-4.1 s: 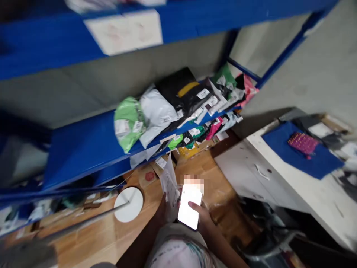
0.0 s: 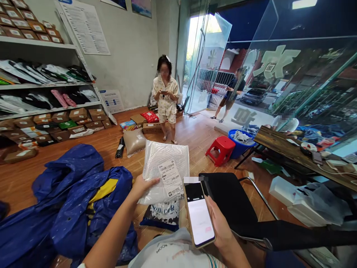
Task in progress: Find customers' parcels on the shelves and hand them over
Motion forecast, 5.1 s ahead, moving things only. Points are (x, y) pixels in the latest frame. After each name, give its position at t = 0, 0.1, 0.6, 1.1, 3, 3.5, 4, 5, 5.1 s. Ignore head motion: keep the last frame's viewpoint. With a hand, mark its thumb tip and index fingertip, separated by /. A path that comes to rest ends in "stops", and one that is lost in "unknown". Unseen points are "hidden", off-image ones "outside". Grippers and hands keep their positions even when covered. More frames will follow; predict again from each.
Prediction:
white plastic mailer parcel: (162, 176) (165, 173) (162, 172) (161, 172) (153, 158) (181, 129) (185, 116) (180, 94) (180, 94)
smartphone with lit screen: (199, 212) (189, 210) (173, 207) (170, 205) (172, 153) (204, 128) (209, 121) (187, 100) (187, 100)
right hand: (203, 196)/(192, 199) (196, 193)/(183, 196) (181, 191)/(171, 191) (178, 190)/(169, 187) (176, 146)/(174, 147) (207, 129)/(203, 125) (211, 120)/(209, 118) (188, 99)/(189, 99) (189, 99)/(189, 99)

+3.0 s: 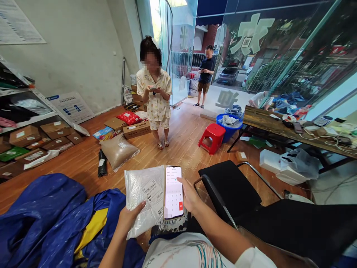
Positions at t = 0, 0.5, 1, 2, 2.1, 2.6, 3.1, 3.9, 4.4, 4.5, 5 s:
white plastic mailer parcel: (145, 199) (181, 131) (177, 111) (170, 71) stops
smartphone with lit screen: (173, 193) (206, 135) (206, 120) (169, 94) (169, 94) (173, 96) (176, 95) (178, 97) stops
left hand: (144, 201)/(141, 199) (171, 142)/(167, 144) (170, 119)/(166, 122) (158, 95)/(163, 99) (162, 95)/(167, 98) (170, 95)/(172, 96) (174, 96)/(175, 96) (175, 97)/(177, 97) stops
right hand: (177, 178)/(173, 178) (210, 136)/(203, 129) (208, 119)/(205, 116) (171, 93)/(171, 92) (171, 93)/(172, 93) (175, 93)/(175, 94) (174, 95)/(178, 91) (180, 93)/(179, 95) stops

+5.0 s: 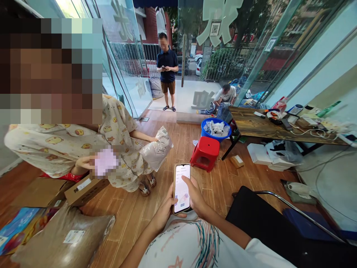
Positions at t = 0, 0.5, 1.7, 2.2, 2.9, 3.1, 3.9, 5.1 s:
smartphone with lit screen: (182, 188) (177, 184) (172, 182) (171, 183) (168, 187) stops
left hand: (178, 198)/(177, 179) (171, 193)/(171, 175) (164, 188)/(164, 173) (164, 190)/(163, 173) (161, 197)/(159, 178) stops
right hand: (182, 176)/(180, 177) (182, 177)/(178, 175) (176, 184)/(172, 177) (175, 184)/(171, 176) (172, 189)/(168, 182) (172, 190)/(168, 181) (174, 189)/(169, 182) (173, 188)/(168, 179)

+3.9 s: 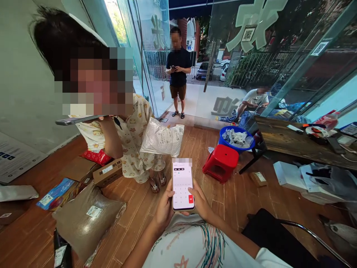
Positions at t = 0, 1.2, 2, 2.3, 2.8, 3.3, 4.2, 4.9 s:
smartphone with lit screen: (183, 185) (182, 185) (175, 188) (175, 189) (176, 186) (175, 183) (179, 179) (178, 178)
left hand: (175, 191)/(176, 175) (174, 189)/(175, 174) (166, 193)/(169, 176) (166, 193)/(168, 175) (167, 190)/(169, 175) (167, 189)/(168, 172) (171, 185)/(173, 171) (170, 185)/(173, 170)
right hand: (188, 187)/(183, 180) (187, 185)/(182, 177) (187, 175)/(172, 174) (187, 176)/(171, 176) (186, 175)/(171, 179) (185, 178)/(177, 175) (179, 194)/(179, 176) (181, 188)/(179, 176)

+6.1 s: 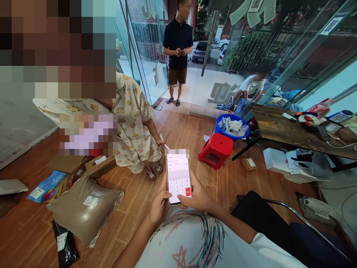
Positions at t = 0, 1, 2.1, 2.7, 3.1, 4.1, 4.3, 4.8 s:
smartphone with lit screen: (179, 178) (185, 183) (183, 186) (181, 186) (180, 183) (182, 186) stops
left hand: (172, 193)/(170, 167) (176, 203)/(176, 172) (173, 204)/(172, 174) (171, 205)/(171, 174) (170, 203)/(170, 173) (173, 205)/(172, 175) stops
right hand: (178, 198)/(179, 174) (191, 200)/(185, 178) (189, 200)/(183, 180) (186, 200)/(181, 179) (184, 197)/(180, 177) (188, 178)/(182, 173) (187, 177)/(183, 171) (185, 176)/(182, 170)

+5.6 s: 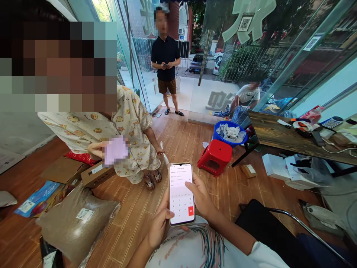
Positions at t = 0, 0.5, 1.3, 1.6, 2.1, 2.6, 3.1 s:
smartphone with lit screen: (181, 194) (182, 193) (184, 195) (185, 196) (187, 198) stops
left hand: (172, 214)/(171, 183) (173, 213)/(173, 182) (174, 216)/(172, 183) (176, 216)/(174, 183) (178, 218)/(178, 185) stops
right hand: (185, 182)/(181, 178) (185, 182)/(182, 177) (187, 184)/(183, 178) (189, 184)/(184, 179) (192, 187)/(187, 183) stops

